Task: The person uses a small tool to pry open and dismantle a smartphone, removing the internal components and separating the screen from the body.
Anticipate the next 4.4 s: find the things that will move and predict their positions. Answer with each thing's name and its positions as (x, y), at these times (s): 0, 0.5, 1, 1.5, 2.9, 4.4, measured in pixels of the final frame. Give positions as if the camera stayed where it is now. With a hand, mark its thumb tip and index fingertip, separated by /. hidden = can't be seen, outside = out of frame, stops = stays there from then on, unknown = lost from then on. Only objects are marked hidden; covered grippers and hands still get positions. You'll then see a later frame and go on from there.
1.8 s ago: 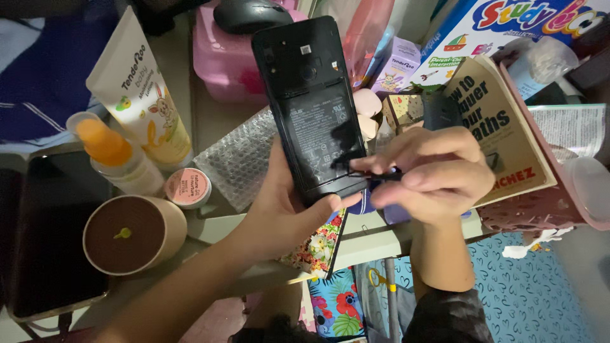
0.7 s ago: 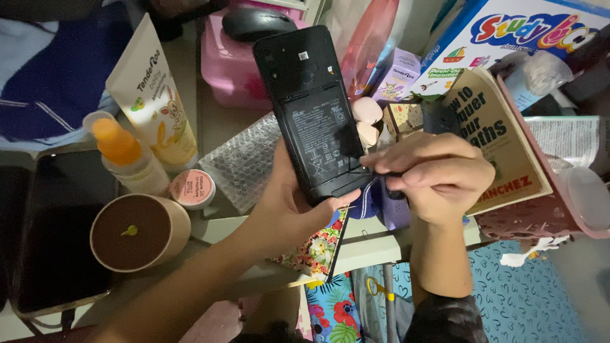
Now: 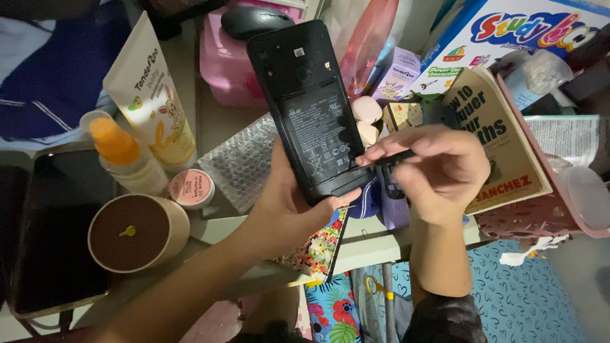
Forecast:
black smartphone with exposed battery: (310, 111) (309, 109) (308, 110) (309, 110) (302, 112) (295, 105)
small black screwdriver: (391, 159) (393, 156) (394, 158) (388, 155) (370, 144) (412, 150)
left hand: (334, 201)/(306, 118) (334, 200)/(300, 115) (336, 198)/(305, 118) (333, 199)/(302, 117) (329, 194)/(300, 127) (323, 184)/(293, 123)
right hand: (396, 169)/(421, 148) (392, 160)/(410, 146) (389, 161)/(408, 143) (379, 162)/(405, 142) (343, 173)/(347, 165) (419, 150)/(415, 136)

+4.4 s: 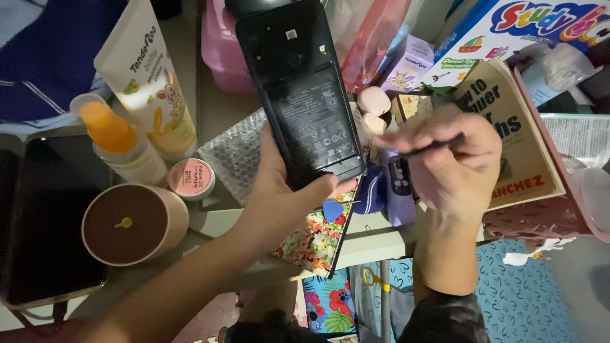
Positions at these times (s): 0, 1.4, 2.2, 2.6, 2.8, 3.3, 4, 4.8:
black smartphone with exposed battery: (303, 95) (297, 97) (310, 96) (335, 92) (343, 94) (357, 93) (308, 90) (307, 92)
small black screwdriver: (429, 148) hidden (381, 166) (374, 161) (381, 163) (412, 146) (394, 150) (389, 155)
left hand: (330, 180)/(300, 114) (330, 176)/(298, 110) (332, 177)/(298, 115) (330, 175)/(314, 122) (329, 170)/(314, 114) (329, 167)/(323, 114) (335, 172)/(308, 116) (332, 168)/(305, 119)
right hand: (436, 148)/(433, 133) (388, 165)/(386, 161) (384, 177)/(389, 171) (397, 164)/(396, 166) (391, 168)/(391, 168) (450, 139)/(447, 130) (393, 152)/(428, 141) (381, 161)/(412, 158)

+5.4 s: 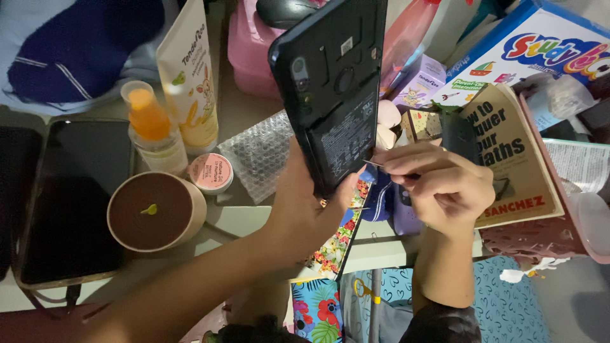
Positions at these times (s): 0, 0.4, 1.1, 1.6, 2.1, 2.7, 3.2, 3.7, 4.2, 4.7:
black smartphone with exposed battery: (336, 102) (353, 100) (375, 105) (380, 112) (380, 109) (322, 113) (323, 103) (349, 103) (368, 111) (360, 110)
small black screwdriver: (405, 173) (411, 178) (411, 180) (410, 192) (411, 192) (424, 162) (437, 129) (429, 147) (422, 148) (415, 181)
left hand: (354, 178)/(336, 135) (343, 173)/(336, 132) (347, 171)/(348, 119) (346, 174)/(348, 120) (346, 175)/(347, 119) (331, 163)/(313, 119) (345, 173)/(319, 118) (352, 193)/(336, 131) (352, 209)/(361, 138) (349, 212)/(357, 128)
right hand: (403, 177)/(416, 185) (400, 179)/(397, 176) (396, 173)/(393, 156) (387, 181)/(400, 176) (387, 177)/(398, 172) (394, 162)/(396, 152) (428, 148)/(425, 133) (408, 164)/(405, 137) (377, 180)/(417, 135) (384, 164)/(410, 159)

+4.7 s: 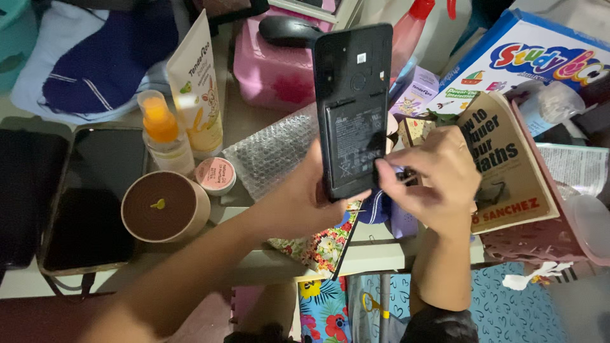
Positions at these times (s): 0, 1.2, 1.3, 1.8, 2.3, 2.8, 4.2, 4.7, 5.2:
black smartphone with exposed battery: (354, 112) (361, 113) (360, 113) (357, 113) (303, 143) (299, 160) (301, 170) (301, 171) (296, 167)
small black screwdriver: (405, 174) (444, 143) (445, 146) (444, 144) (450, 163) (439, 194) (444, 203) stops
left hand: (347, 205)/(352, 129) (358, 202)/(372, 150) (352, 198)/(368, 142) (357, 207)/(372, 156) (363, 185)/(355, 106) (360, 199)/(347, 125) (358, 200)/(349, 130) (357, 202)/(346, 131) (365, 205)/(350, 142)
right hand: (377, 161)/(399, 154) (429, 135)/(420, 142) (426, 137)/(420, 143) (424, 139)/(418, 146) (470, 153)/(486, 134) (427, 201)/(445, 185) (414, 193)/(420, 195) (402, 230)/(411, 221) (423, 205)/(444, 198)

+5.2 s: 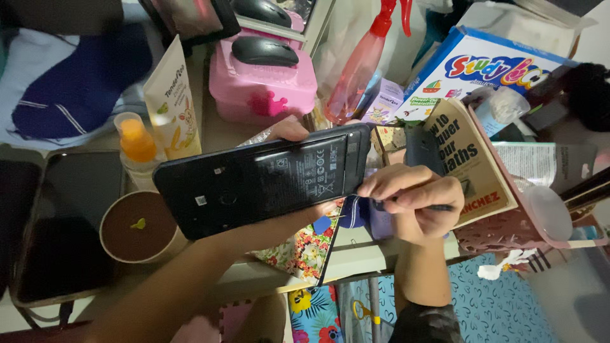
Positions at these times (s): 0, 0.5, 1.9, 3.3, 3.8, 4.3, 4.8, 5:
black smartphone with exposed battery: (267, 180) (271, 185) (266, 162) (290, 153) (333, 153) (360, 149) (363, 155) (362, 158)
small black screwdriver: (412, 204) (430, 183) (427, 149) hidden (399, 156) (410, 167) (404, 171) (398, 169)
left hand: (334, 211)/(315, 153) (336, 210)/(317, 151) (318, 210)/(326, 180) (329, 199)/(325, 166) (335, 207)/(338, 179) (331, 179)/(343, 136) (330, 184)/(346, 149) (332, 186)/(347, 157)
right hand: (390, 207)/(407, 199) (416, 188)/(428, 179) (420, 142)/(431, 140) (376, 143)/(361, 140) (370, 161)/(365, 157) (390, 173)/(385, 163) (385, 180)/(378, 158) (384, 181)/(375, 159)

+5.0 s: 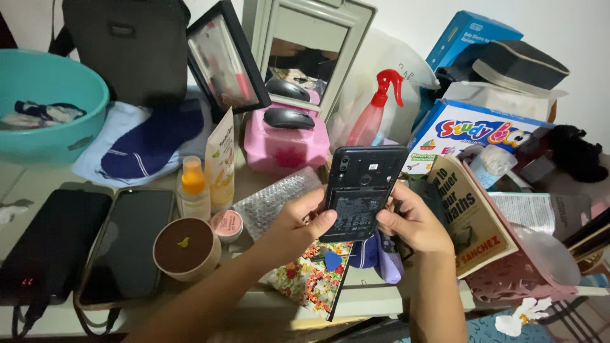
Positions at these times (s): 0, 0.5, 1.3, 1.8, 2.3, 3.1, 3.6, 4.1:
black smartphone with exposed battery: (360, 194) (357, 197) (358, 200) (357, 201) (357, 200) (356, 202) (351, 203) (348, 205)
left hand: (335, 216)/(347, 193) (334, 218)/(348, 202) (337, 219)/(353, 203) (338, 220)/(354, 204) (338, 221)/(354, 205) (336, 220)/(353, 203) (335, 218)/(350, 197) (331, 217)/(344, 193)
right hand: (381, 215)/(373, 197) (378, 219)/(369, 196) (379, 224)/(367, 198) (380, 224)/(368, 201) (380, 225)/(367, 201) (380, 229)/(365, 204) (378, 235)/(372, 216) (379, 244)/(375, 223)

